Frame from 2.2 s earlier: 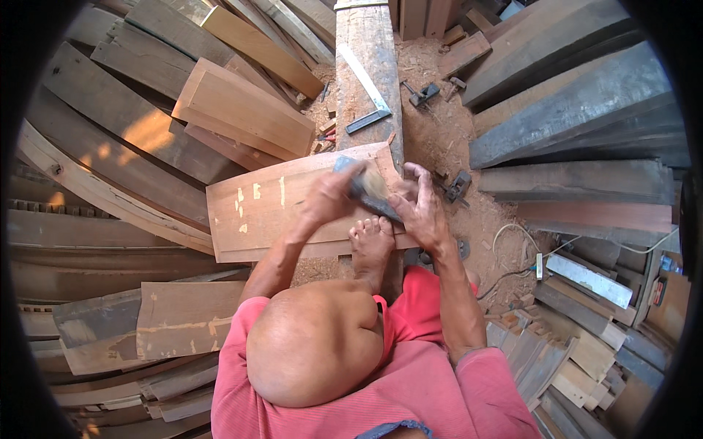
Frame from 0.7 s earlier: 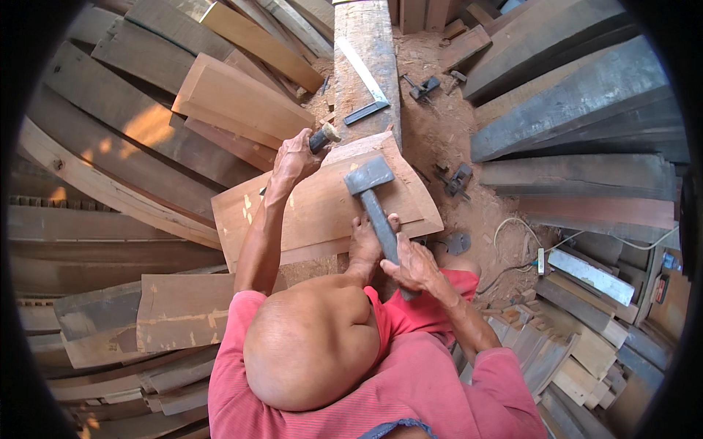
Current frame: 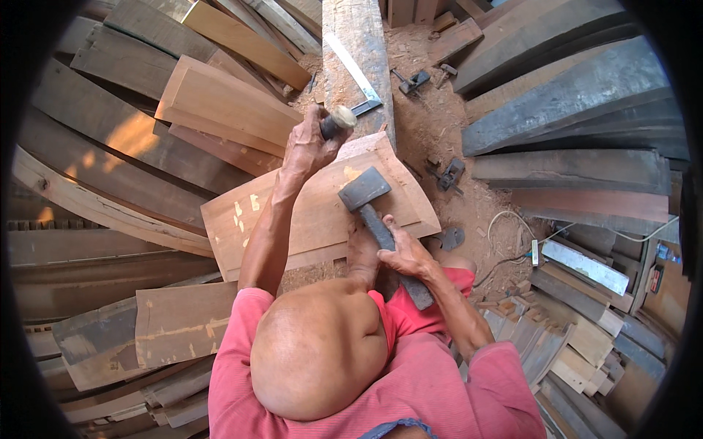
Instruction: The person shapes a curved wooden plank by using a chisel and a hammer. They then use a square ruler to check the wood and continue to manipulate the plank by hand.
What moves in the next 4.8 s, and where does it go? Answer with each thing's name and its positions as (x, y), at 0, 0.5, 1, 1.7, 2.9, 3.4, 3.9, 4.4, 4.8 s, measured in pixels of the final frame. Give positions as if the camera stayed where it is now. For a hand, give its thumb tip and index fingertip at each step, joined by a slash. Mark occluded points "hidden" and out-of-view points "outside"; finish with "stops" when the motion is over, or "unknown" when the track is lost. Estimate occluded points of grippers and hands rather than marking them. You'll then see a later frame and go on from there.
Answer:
chisel with worn handle: (327, 128) (350, 129) (337, 189) (290, 195) (256, 276) (278, 168) (304, 152) stops
dark square-headed mallet: (373, 219) (373, 211) (371, 251) (347, 218) stops
small wooden marking gauge block: hidden hidden hidden hidden hidden (442, 181) (427, 218) (427, 163) (426, 158)
left hand: (348, 129)/(328, 113) (365, 140)/(357, 123) (347, 201)/(344, 173) (307, 201)/(299, 187) (272, 272)/(258, 274) (298, 174)/(290, 165) (318, 163)/(299, 154) (326, 160)/(307, 147) (326, 162)/(308, 149)
right hand: (381, 253)/(388, 227) (379, 248)/(389, 229) (389, 286)/(396, 266) (455, 194)/(450, 194) (439, 172)/(439, 172) (453, 180)/(441, 177) (431, 220)/(430, 219) (420, 166)/(435, 163) (426, 166)/(431, 152)

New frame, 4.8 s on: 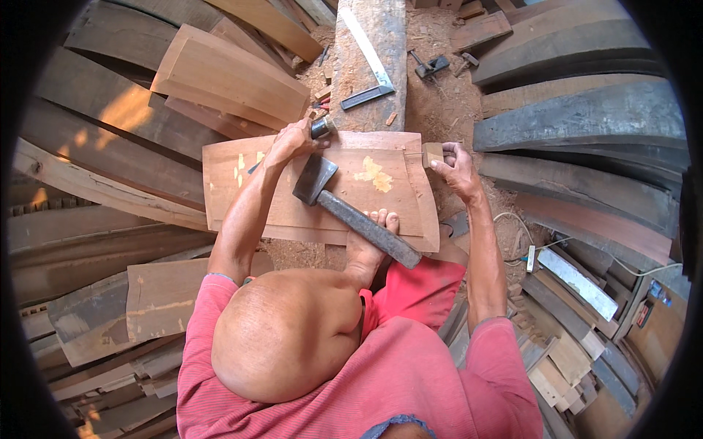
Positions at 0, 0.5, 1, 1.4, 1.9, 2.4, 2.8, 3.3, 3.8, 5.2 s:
small wooden marking gauge block: (434, 155) (434, 154) (434, 159) (434, 162) (435, 164) (435, 164) (431, 165) (429, 165) (428, 164) (423, 199)
left hand: (328, 146)/(310, 130) (328, 145)/(311, 129) (328, 145)/(311, 127) (327, 146)/(311, 128) (327, 146)/(312, 127) (328, 145)/(312, 127) (329, 146)/(311, 129) (328, 145)/(311, 128) (329, 145)/(311, 128) (327, 132)/(312, 120)
right hand: (433, 165)/(440, 149) (429, 168)/(431, 141) (429, 169)/(429, 148) (430, 175)/(429, 154) (434, 177)/(431, 157) (435, 177)/(438, 158) (425, 172)/(428, 153) (422, 168)/(425, 152) (421, 166)/(426, 149) (408, 209)/(416, 193)

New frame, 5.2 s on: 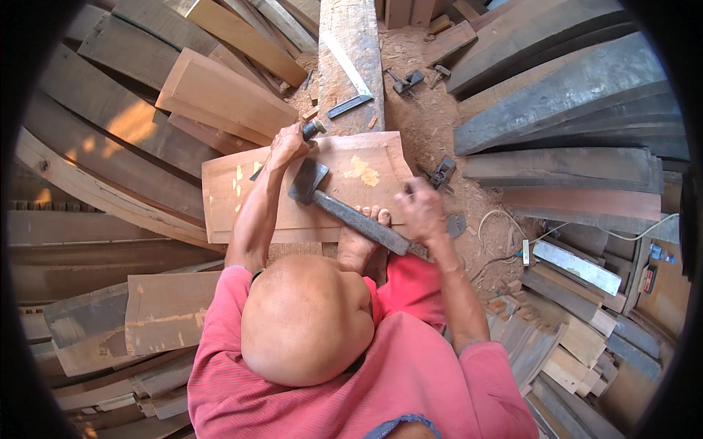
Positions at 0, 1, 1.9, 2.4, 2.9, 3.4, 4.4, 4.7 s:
chisel with worn handle: (301, 135) (419, 101) (414, 114) (413, 113) (413, 111) (423, 124) (410, 118) (409, 119)
dark square-headed mallet: (335, 207) (555, 229) (576, 278) (575, 271) (575, 258) (487, 150) (575, 212) (579, 214)
left hand: (318, 141)/(304, 132) (440, 111)/(434, 100) (440, 117)/(428, 112) (439, 117)/(428, 111) (438, 114)/(428, 108) (446, 130)/(438, 120) (434, 119)/(424, 116) (432, 119)/(424, 118)
right hand: (397, 200)/(403, 185) (514, 242)/(538, 223) (576, 274)/(603, 236) (571, 267)/(589, 232) (565, 243)/(583, 215) (469, 152)/(478, 151) (548, 180)/(563, 171) (555, 183)/(567, 174)

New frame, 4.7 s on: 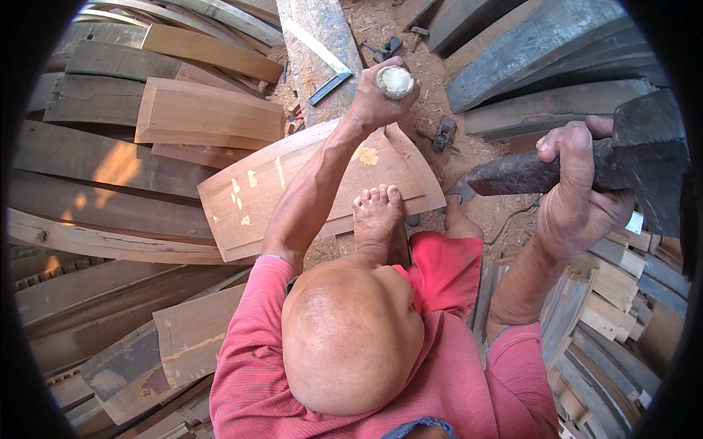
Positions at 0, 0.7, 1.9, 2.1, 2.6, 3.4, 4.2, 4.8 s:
chisel with worn handle: (393, 87) (397, 86) (380, 87) (385, 90) (393, 104) (388, 92) (389, 94) (398, 93)
dark square-headed mallet: (607, 165) (617, 173) (598, 137) (610, 161) (580, 131) (558, 130) (501, 113) (620, 161)
left hand: (418, 81)/(408, 82) (423, 82)/(412, 80) (410, 83)/(395, 83) (413, 86)/(401, 86) (419, 100)/(410, 92) (415, 87)/(400, 89) (414, 89)/(401, 86) (422, 88)/(408, 86)
right hand: (575, 130)/(586, 118) (591, 132)/(603, 120) (549, 103)/(563, 96) (583, 121)/(599, 113) (490, 110)/(503, 94) (503, 125)/(509, 121) (463, 129)/(465, 114) (572, 116)/(587, 114)

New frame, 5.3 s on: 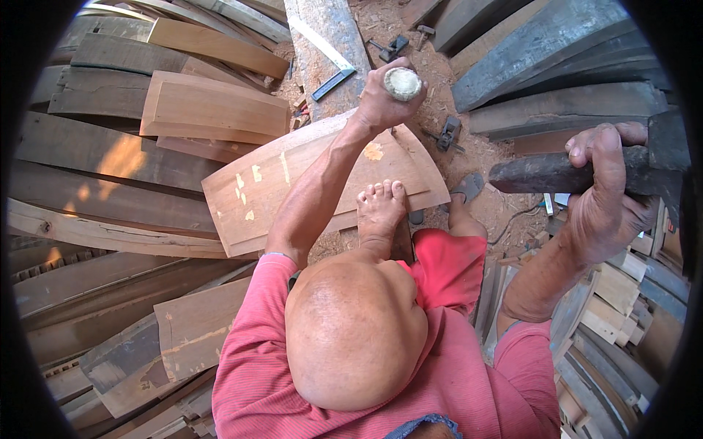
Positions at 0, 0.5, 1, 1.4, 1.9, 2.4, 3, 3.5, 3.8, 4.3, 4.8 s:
chisel with worn handle: (400, 89) (407, 107) (400, 93) (395, 104) (388, 88) (398, 91) (393, 90) (405, 92) (402, 93) stops
dark square-headed mallet: (628, 171) (476, 92) (585, 131) (606, 138) (500, 112) (585, 133) (583, 134) (620, 157) (618, 162) stops
left hand: (426, 85)/(414, 84) (433, 104)/(419, 98) (426, 88)/(413, 88) (417, 99)/(407, 95) (415, 80)/(402, 78) (426, 82)/(411, 82) (421, 81)/(408, 81) (433, 84)/(417, 84) (431, 85)/(418, 84) (429, 86)/(416, 88) (428, 90)/(415, 90)
right hand: (602, 127)/(616, 127) (467, 113)/(472, 104) (529, 116)/(539, 113) (525, 99)/(535, 81) (459, 131)/(463, 118) (527, 122)/(541, 117) (527, 124)/(540, 117) (572, 119)/(586, 119) (581, 128)/(593, 128) stops

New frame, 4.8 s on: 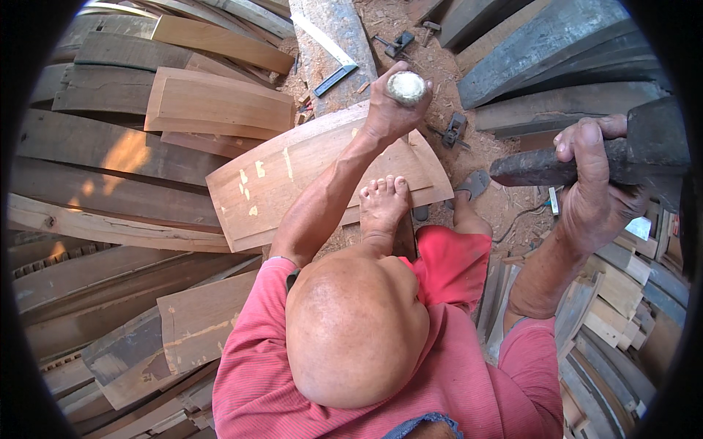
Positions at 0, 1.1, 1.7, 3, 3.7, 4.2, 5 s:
chisel with worn handle: (405, 93) (396, 88) (398, 94) (394, 81) (351, 153) (312, 71) (349, 30)
dark square-headed mallet: (621, 160) (575, 119) (592, 138) (516, 159) (478, 172) (470, 174) (465, 186)
left hand: (432, 85)/(418, 86) (429, 82)/(414, 79) (430, 87)/(418, 86) (407, 83)/(400, 67) (370, 169)/(376, 151) (331, 104)/(339, 93) (306, 145)/(287, 142)
right hand: (583, 125)/(594, 123) (515, 112)/(527, 106) (543, 116)/(558, 112) (478, 159)/(479, 166) (459, 175)/(460, 181) (452, 178)/(454, 180) (450, 184)/(452, 184)

